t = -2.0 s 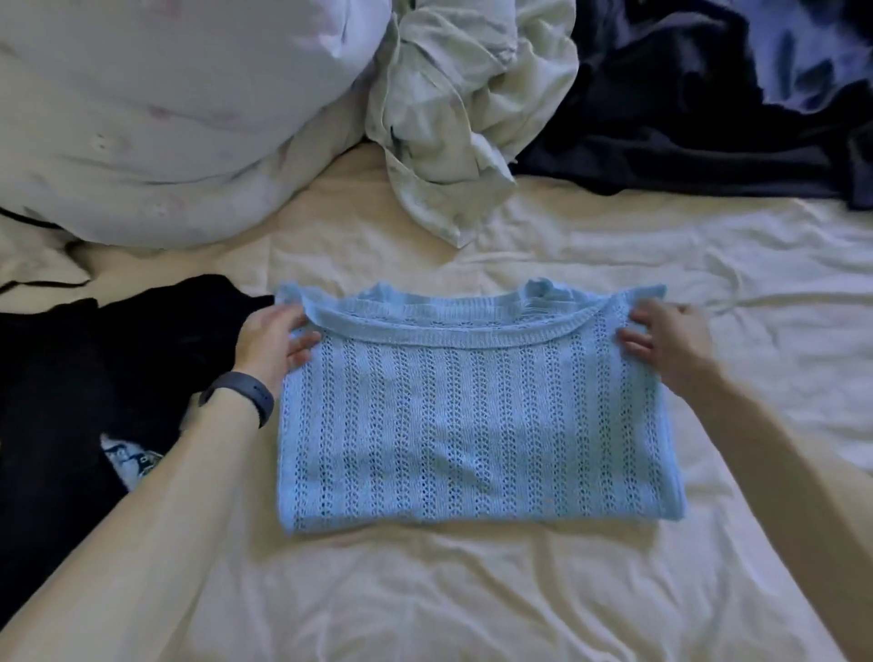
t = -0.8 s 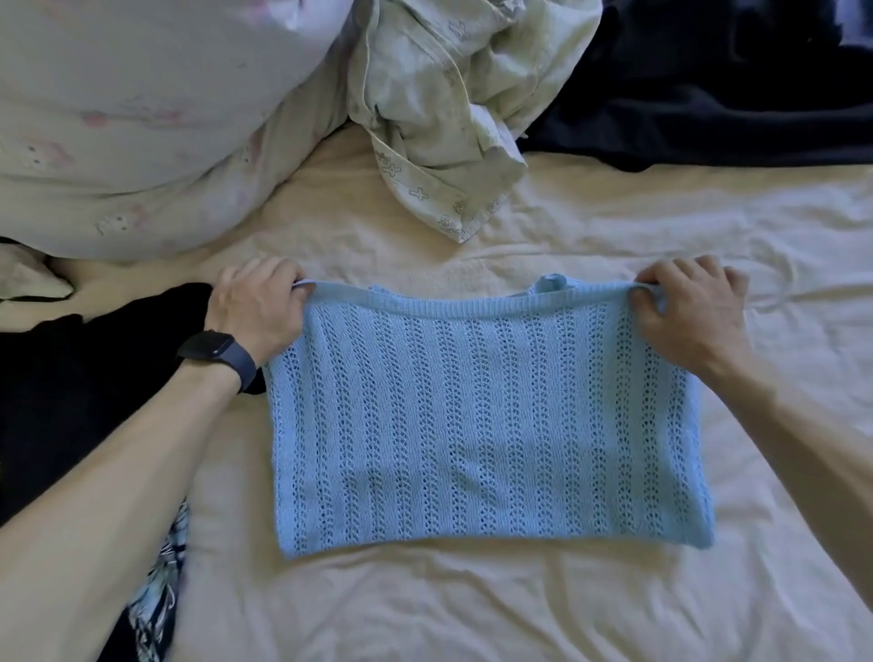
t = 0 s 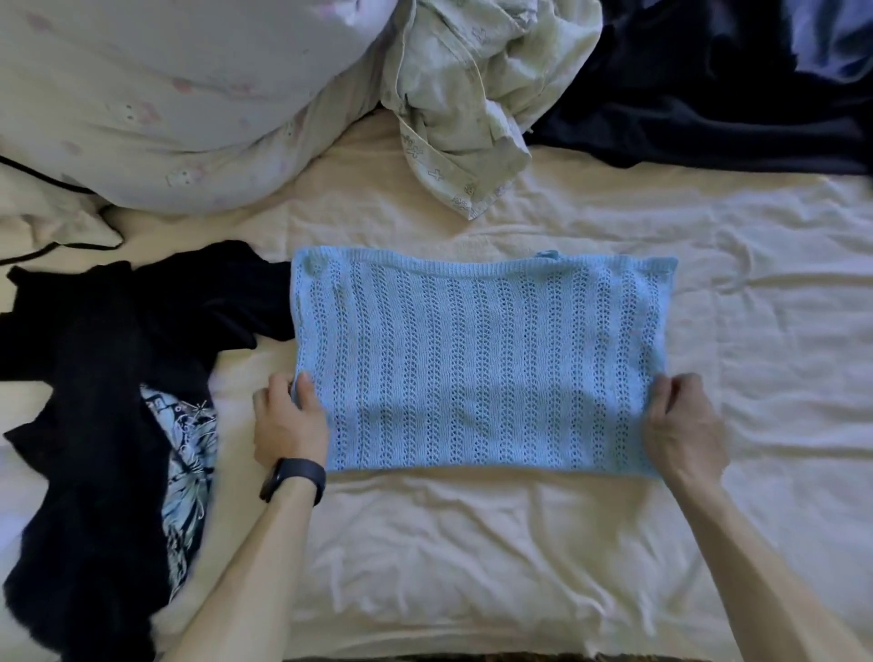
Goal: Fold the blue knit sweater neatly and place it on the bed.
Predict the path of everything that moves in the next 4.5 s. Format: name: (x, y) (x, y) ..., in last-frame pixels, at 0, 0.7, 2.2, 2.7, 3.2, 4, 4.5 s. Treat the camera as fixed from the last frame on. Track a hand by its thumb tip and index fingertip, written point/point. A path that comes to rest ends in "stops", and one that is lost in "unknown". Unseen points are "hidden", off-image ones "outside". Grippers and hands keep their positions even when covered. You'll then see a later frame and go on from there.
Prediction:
light blue knit sweater: (480, 366) (484, 364) (453, 369) (500, 377) (490, 378) (376, 393) (354, 392)
left hand: (298, 374)/(291, 386) (297, 430)/(303, 442) (628, 464)/(649, 402) (636, 429)/(634, 402) (659, 432)/(654, 409) (307, 455)/(302, 449) (289, 458)/(285, 453)
right hand: (665, 375)/(668, 397) (665, 441)/(655, 459) (699, 338)/(717, 301) (706, 348)/(705, 350) (634, 308)/(633, 300) (329, 299)/(339, 278) (276, 309)/(304, 284)

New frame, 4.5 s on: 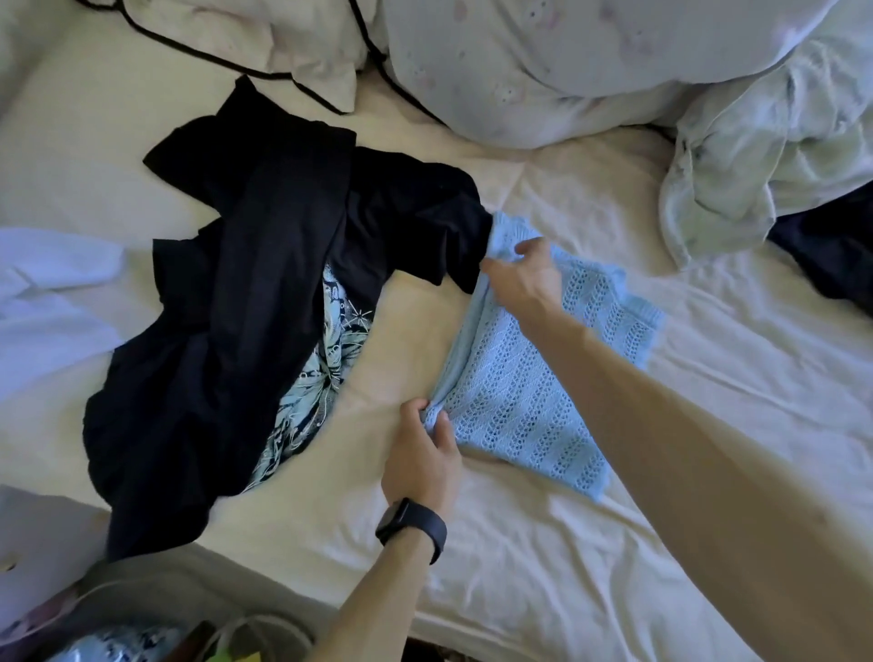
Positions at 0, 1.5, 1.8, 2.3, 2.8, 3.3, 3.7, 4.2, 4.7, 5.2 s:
light blue knit sweater: (532, 378) (578, 526) (579, 529) (587, 529) (587, 534) outside outside (583, 607) (615, 629) (571, 580)
left hand: (438, 410)/(426, 402) (546, 432)/(522, 412) (566, 424)/(538, 371) (564, 420)/(524, 368) (497, 570)/(467, 589) outside outside (529, 517)/(502, 515) (580, 587)/(558, 530) (556, 582)/(557, 516)
right hand: (489, 262)/(516, 251) (611, 616)/(617, 626) (655, 497)/(675, 502) (675, 514)/(672, 521) (628, 646)/(617, 642) outside outside (688, 619)/(665, 628) (685, 661)/(699, 645) (589, 594)/(614, 553)

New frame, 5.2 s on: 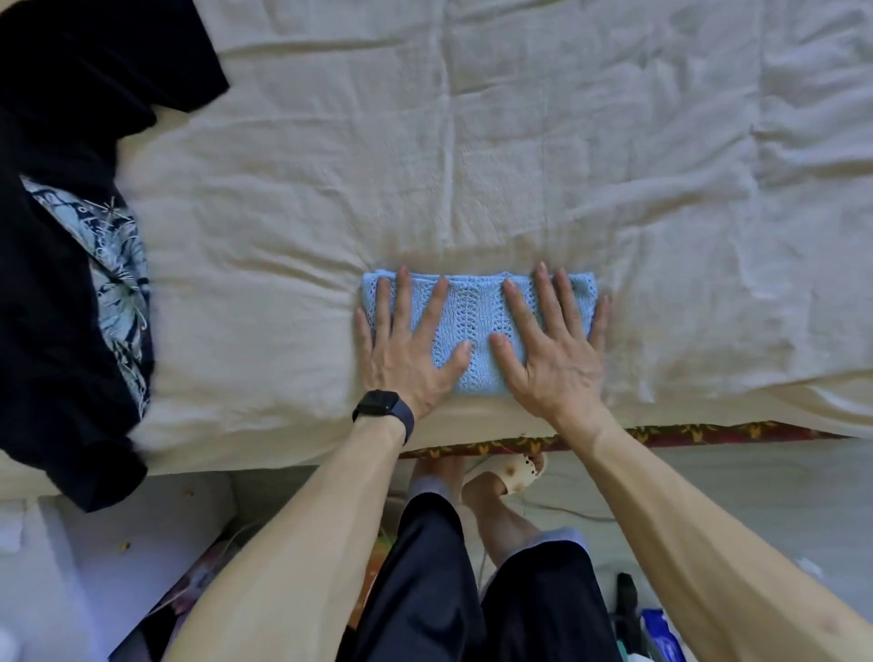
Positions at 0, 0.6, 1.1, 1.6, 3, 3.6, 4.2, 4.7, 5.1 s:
light blue knit sweater: (477, 332) (485, 351) (489, 352) (821, 478) hidden hidden outside outside outside
left hand: (463, 342)/(437, 283) (394, 324)/(339, 302) (399, 333)/(407, 330) (527, 321)/(516, 250) unknown
right hand: (499, 334)/(516, 283) (577, 339)/(624, 314) (569, 329)/(581, 322) outside unknown

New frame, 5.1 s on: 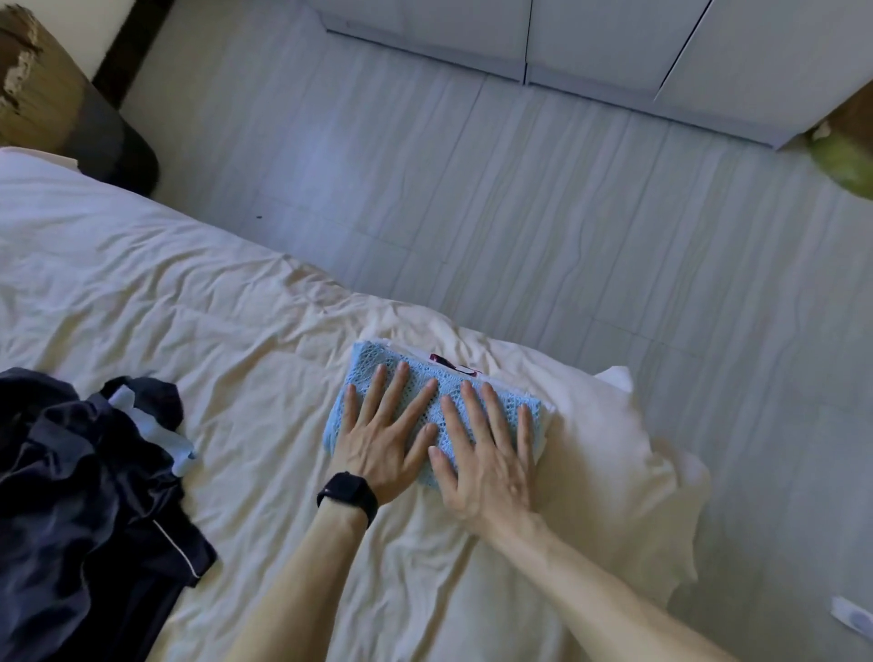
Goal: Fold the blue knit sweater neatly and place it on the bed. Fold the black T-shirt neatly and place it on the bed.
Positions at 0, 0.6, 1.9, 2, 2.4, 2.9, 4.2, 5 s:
light blue knit sweater: (434, 414) (432, 396) hidden hidden hidden hidden hidden hidden

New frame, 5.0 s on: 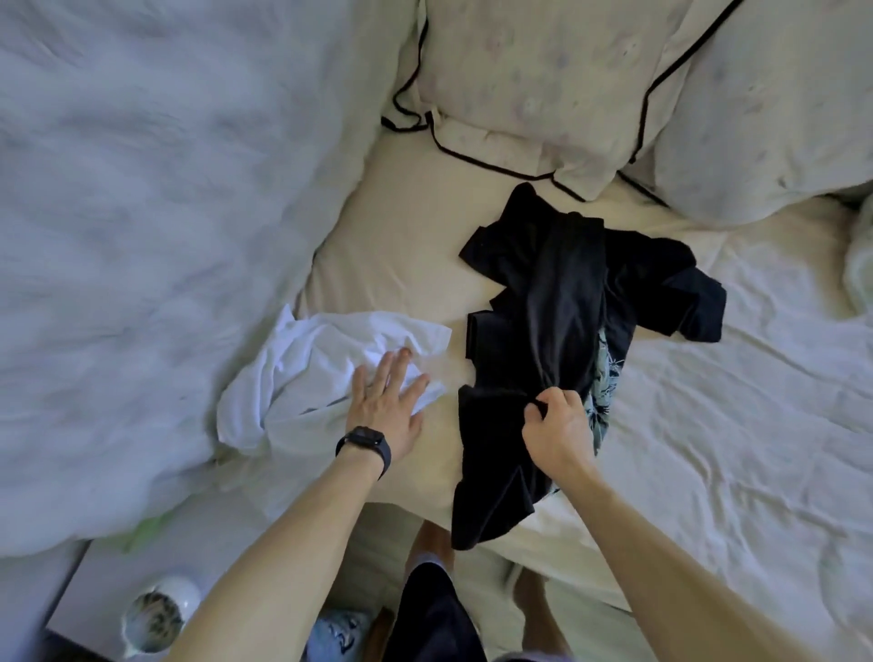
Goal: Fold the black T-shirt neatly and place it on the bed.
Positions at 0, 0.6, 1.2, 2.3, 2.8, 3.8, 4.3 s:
black printed T-shirt: (552, 348) outside hidden hidden hidden hidden outside
left hand: (415, 412)/(421, 370) outside unknown

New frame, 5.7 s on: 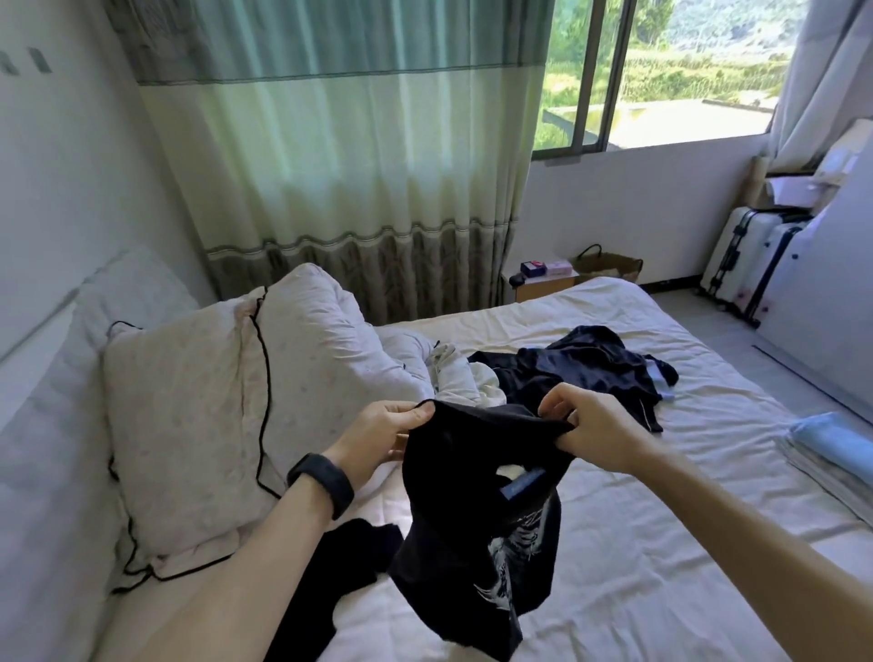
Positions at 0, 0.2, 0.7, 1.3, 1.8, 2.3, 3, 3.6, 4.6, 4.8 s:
black printed T-shirt: (480, 525) (467, 527) (514, 480) (514, 466) (506, 615) outside (558, 642) outside outside outside
left hand: (435, 405)/(450, 425) (429, 399)/(427, 429) (470, 353)/(494, 340) (426, 378)/(412, 381) (371, 579)/(362, 538) (323, 598)/(327, 586) (336, 499)/(317, 491) (358, 579)/(363, 563) outside outside
right hand: (558, 443)/(547, 419) (565, 468)/(564, 465) (521, 364)/(518, 348) (624, 361)/(610, 375) (626, 497)/(626, 500) (605, 502)/(621, 505) (740, 471)/(745, 456) (809, 542)/outside outside outside

